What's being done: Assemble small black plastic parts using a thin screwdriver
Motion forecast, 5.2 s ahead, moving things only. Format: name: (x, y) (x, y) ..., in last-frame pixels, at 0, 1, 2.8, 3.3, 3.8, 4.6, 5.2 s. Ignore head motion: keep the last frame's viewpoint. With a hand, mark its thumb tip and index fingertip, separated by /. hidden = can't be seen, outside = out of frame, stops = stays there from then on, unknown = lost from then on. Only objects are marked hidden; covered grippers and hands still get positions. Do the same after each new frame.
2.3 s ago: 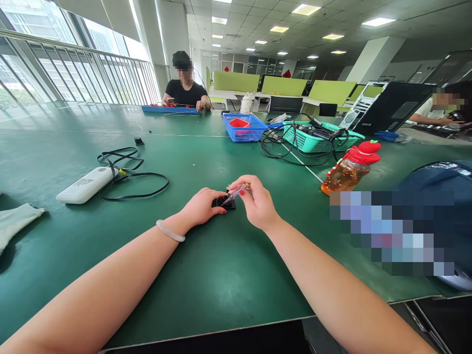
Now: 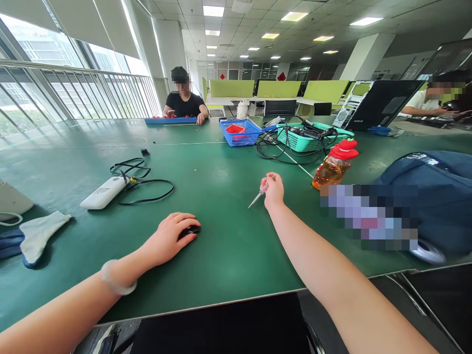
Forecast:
thin clear-handled screwdriver: (258, 196) (249, 193) stops
black plastic rectangular frame: (187, 232) (84, 244) (89, 241) (92, 239) (86, 234) (95, 238) (88, 243)
black plastic mount block: (194, 229) (100, 244) stops
right hand: (267, 171)/(268, 176) (251, 177)/(252, 174) stops

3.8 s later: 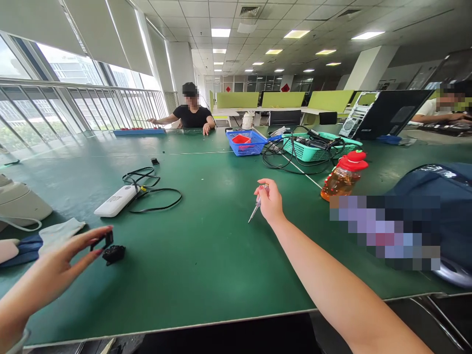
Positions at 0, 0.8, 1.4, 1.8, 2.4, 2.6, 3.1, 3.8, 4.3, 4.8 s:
thin clear-handled screwdriver: (257, 206) (257, 206) (256, 207) (256, 208) (256, 209) (256, 207) (237, 200) (246, 199) (239, 205) (249, 199)
black plastic rectangular frame: (103, 241) (110, 245) (104, 249) (104, 249) (111, 250) (113, 249) (126, 241) (235, 211) (229, 212) (230, 212)
black plastic mount block: (114, 254) (114, 254) (114, 254) (116, 246) (121, 246) (124, 245) (138, 237) hidden hidden (238, 213)
left hand: (101, 247)/(108, 227) (110, 256)/(126, 242) (111, 246)/(117, 234) (113, 249)/(114, 234) (118, 249)/(125, 238) (121, 249)/(127, 235) (130, 240)/(136, 229) (236, 216)/(240, 213) (236, 217)/(238, 212) (236, 218)/(237, 210)
right hand: (260, 186)/(258, 183) (259, 187)/(256, 183) (258, 187)/(256, 184) (257, 187)/(256, 184) (257, 187)/(255, 184) (258, 187)/(254, 184) (238, 203)/(230, 200) (241, 200)/(235, 193) (234, 207)/(230, 203) (242, 193)/(244, 204)

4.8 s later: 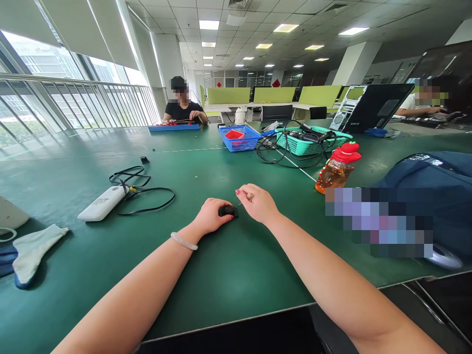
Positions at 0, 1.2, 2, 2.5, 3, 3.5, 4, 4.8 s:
thin clear-handled screwdriver: (245, 196) (245, 209) (240, 218) (224, 244) (247, 202) stops
right hand: (237, 190)/(239, 202) (232, 208)/(243, 218) (227, 214)/(239, 223) (210, 237)/(223, 236) (244, 187)/(246, 207) (252, 178)/(249, 201) unknown

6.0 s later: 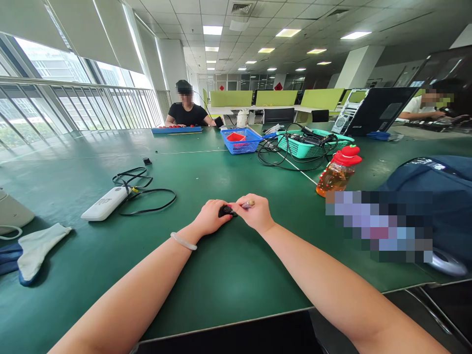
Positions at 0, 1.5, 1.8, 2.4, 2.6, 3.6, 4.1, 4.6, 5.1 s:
thin clear-handled screwdriver: (243, 206) (248, 201) (246, 202) (250, 199) (252, 199) (250, 199) (255, 196) (251, 198) (246, 199)
right hand: (229, 203)/(236, 212) (248, 185)/(244, 203) (244, 188)/(242, 205) (250, 184)/(247, 201) (253, 183)/(252, 198) (248, 186)/(250, 199) (258, 183)/(257, 194) unknown

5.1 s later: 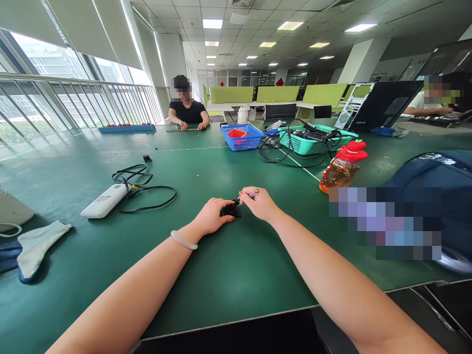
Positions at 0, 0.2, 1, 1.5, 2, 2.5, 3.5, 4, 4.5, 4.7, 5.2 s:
thin clear-handled screwdriver: (248, 196) (251, 196) (248, 199) (253, 192) (255, 191) (249, 195) (256, 189) stops
black plastic rectangular frame: (230, 211) (230, 210) (230, 212) (228, 205) (226, 207) (225, 209) (192, 240) (127, 238) (106, 242) (109, 250) (104, 243)
black plastic mount block: (234, 206) (235, 205) (234, 209) (231, 210) (231, 210) (229, 207) (197, 238) (134, 237) (119, 253) (122, 253) (116, 262)
left hand: (233, 218)/(235, 204) (233, 219)/(235, 203) (234, 219)/(236, 206) (228, 205)/(234, 196) (223, 203)/(224, 205) (229, 214)/(230, 204) (197, 243)/(202, 237) (137, 237)/(138, 235) (102, 240)/(105, 228) (112, 244)/(121, 240) (110, 260)/(133, 238)
right hand: (239, 192)/(244, 205) (243, 185)/(247, 203) (238, 191)/(241, 208) (249, 179)/(248, 196) (251, 180)/(252, 193) (244, 186)/(243, 198) (256, 176)/(254, 189) stops

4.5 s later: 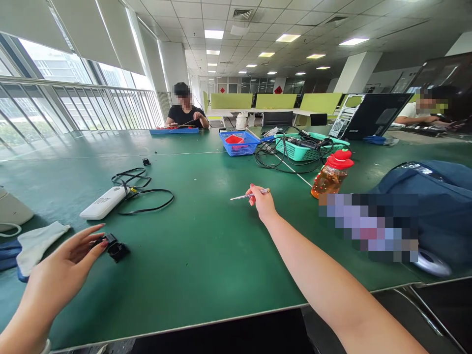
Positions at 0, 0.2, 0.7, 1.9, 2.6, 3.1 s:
left hand: (102, 240)/(104, 229) (111, 244)/(120, 241) (109, 260)/(131, 239) (99, 248)/(109, 239) (107, 249)/(109, 239) (94, 248)/(96, 232)

